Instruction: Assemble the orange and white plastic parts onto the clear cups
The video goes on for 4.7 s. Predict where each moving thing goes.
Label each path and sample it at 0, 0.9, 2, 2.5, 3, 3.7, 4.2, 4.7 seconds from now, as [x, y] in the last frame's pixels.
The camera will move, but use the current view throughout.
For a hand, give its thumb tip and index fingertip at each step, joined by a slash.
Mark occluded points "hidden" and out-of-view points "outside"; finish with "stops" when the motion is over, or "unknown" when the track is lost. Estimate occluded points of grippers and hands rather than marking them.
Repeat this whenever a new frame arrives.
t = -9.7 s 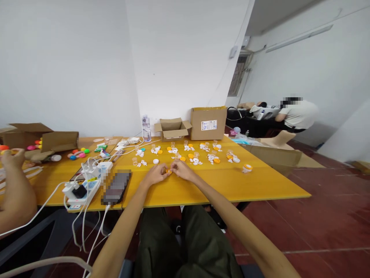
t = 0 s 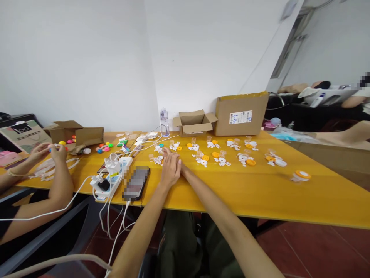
clear plastic cup: [299, 178] [299, 178] [188, 168] stops
orange lid with white insert: [303, 175] [303, 175] [188, 166] [186, 166] stops
left hand: [178, 162]/[180, 157] [179, 159]/[178, 160] [179, 160]/[181, 159] [187, 165]/[189, 163] [184, 160]/[182, 168] stops

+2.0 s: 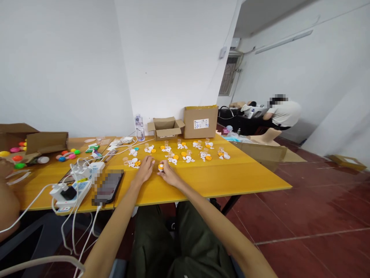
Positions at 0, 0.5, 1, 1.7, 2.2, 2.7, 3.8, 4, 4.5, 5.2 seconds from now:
left hand: [153, 162]/[155, 161] [160, 165]/[162, 164] [158, 161]/[156, 169] [158, 161]/[154, 169] [158, 161]/[154, 169] [158, 161]/[155, 169] [157, 158]/[156, 168] [157, 159]/[156, 168] [160, 163]/[160, 166] [160, 165]/[161, 161]
right hand: [157, 175]/[158, 166] [157, 171]/[159, 160] [157, 169]/[157, 166] [157, 167]/[159, 167] [157, 168]/[159, 166] [157, 168]/[159, 166] [158, 171]/[160, 167] [158, 171]/[159, 166] [159, 170]/[156, 166] [160, 165]/[156, 159]

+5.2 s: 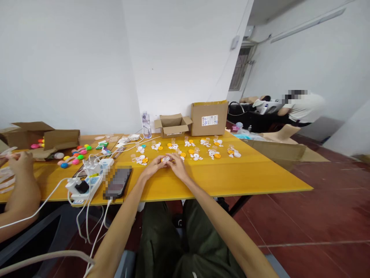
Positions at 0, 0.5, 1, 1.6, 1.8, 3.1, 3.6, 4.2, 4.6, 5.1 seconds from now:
left hand: [167, 161]/[167, 158] [167, 162]/[169, 159] [168, 162]/[169, 159] [166, 161]/[167, 159] [166, 161]/[166, 160] [162, 159]/[161, 157] stops
right hand: [167, 162]/[163, 156] [167, 159]/[163, 157] [166, 160]/[163, 156] [169, 158]/[164, 154] [169, 158]/[165, 153] [166, 160]/[163, 158] [168, 158]/[165, 155] [166, 162]/[161, 161] [164, 153]/[160, 151] [160, 159]/[156, 153]

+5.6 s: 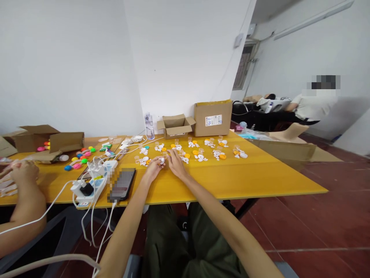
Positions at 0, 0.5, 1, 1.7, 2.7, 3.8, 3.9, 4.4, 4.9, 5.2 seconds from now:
right hand: [166, 157]/[162, 152] [165, 161]/[159, 160] [170, 161]/[166, 161] [171, 163]/[167, 164] [164, 164]/[157, 163] [164, 165]/[158, 163] [164, 165]/[159, 164] stops

